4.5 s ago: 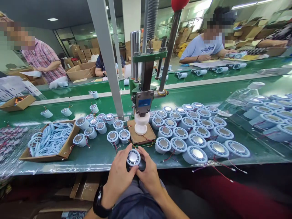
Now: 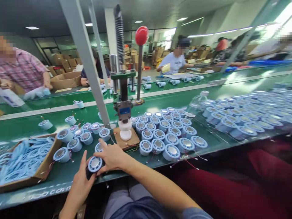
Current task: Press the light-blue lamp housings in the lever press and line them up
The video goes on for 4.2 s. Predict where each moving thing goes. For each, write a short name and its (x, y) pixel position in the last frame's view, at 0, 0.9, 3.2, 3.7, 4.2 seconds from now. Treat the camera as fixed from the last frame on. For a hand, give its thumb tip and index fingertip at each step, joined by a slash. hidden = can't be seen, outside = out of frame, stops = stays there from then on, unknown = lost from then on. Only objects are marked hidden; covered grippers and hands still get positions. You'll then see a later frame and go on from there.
light-blue lamp housing: (99, 148) (108, 154) hidden hidden hidden
light-blue lamp housing: (104, 134) (104, 134) (107, 145) (108, 133) (109, 132)
light-blue lamp housing: (95, 165) (113, 169) hidden hidden hidden
light-blue slotted ring: (95, 164) (121, 165) hidden hidden hidden
left hand: (96, 168)/(87, 150) (110, 154)/(108, 137) (104, 152)/(107, 137) (104, 143)/(106, 129) (41, 151)/(36, 154)
right hand: (94, 177)/(94, 154) (114, 188)/(109, 157) unknown

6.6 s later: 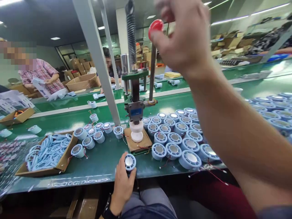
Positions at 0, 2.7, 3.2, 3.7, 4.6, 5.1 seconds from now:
light-blue lamp housing: (130, 163) (116, 142) stops
light-blue lamp housing: hidden hidden (146, 169) (136, 161) (133, 167) (133, 165)
light-blue slotted ring: (130, 161) (116, 139) stops
light-blue slotted ring: hidden hidden (104, 165) (111, 163) (133, 165) (133, 163)
left hand: (132, 168)/(127, 154) (57, 149)/(53, 150) (99, 172)/(101, 170) (111, 170)/(109, 156) (131, 172)/(132, 151) (135, 172)/(131, 157)

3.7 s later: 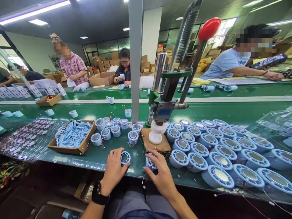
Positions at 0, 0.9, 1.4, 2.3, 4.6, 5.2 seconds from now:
press lever with red knob: (195, 62) (195, 62) (195, 62) (188, 68) (195, 64) (195, 64)
light-blue lamp housing: (152, 162) (149, 166) (148, 165) (157, 135) (129, 145) (129, 145)
light-blue slotted ring: (125, 158) (149, 164) (148, 163) hidden (129, 143) (129, 143)
left hand: (125, 164)/(124, 150) (147, 171)/(150, 150) (151, 172)/(147, 156) (162, 136)/(160, 128) (74, 129)/(73, 133) (121, 162)/(121, 153)
right hand: (147, 167)/(145, 156) (150, 171)/(156, 149) (207, 80)/(207, 57) (205, 16)/(195, 33) unknown

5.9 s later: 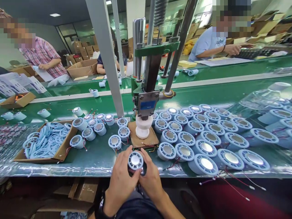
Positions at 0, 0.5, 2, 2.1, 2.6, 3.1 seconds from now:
press lever with red knob: (180, 43) (180, 43) (212, 88) (183, 43) (170, 52) (174, 44)
light-blue lamp housing: (136, 163) (136, 162) (142, 130) (142, 128) (100, 142) (106, 143)
light-blue slotted ring: (136, 161) (136, 160) hidden hidden (100, 140) (106, 141)
left hand: (134, 167)/(132, 147) (136, 168)/(132, 150) (148, 131)/(133, 112) (149, 136)/(133, 115) (103, 145)/(98, 134) (106, 152)/(105, 134)
right hand: (137, 166)/(141, 149) (139, 168)/(134, 151) unknown

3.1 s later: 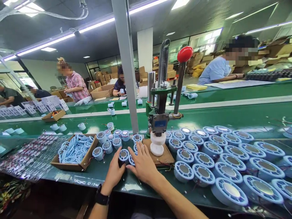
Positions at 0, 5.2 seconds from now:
left hand: (123, 165)/(123, 148) (82, 146)/(85, 146)

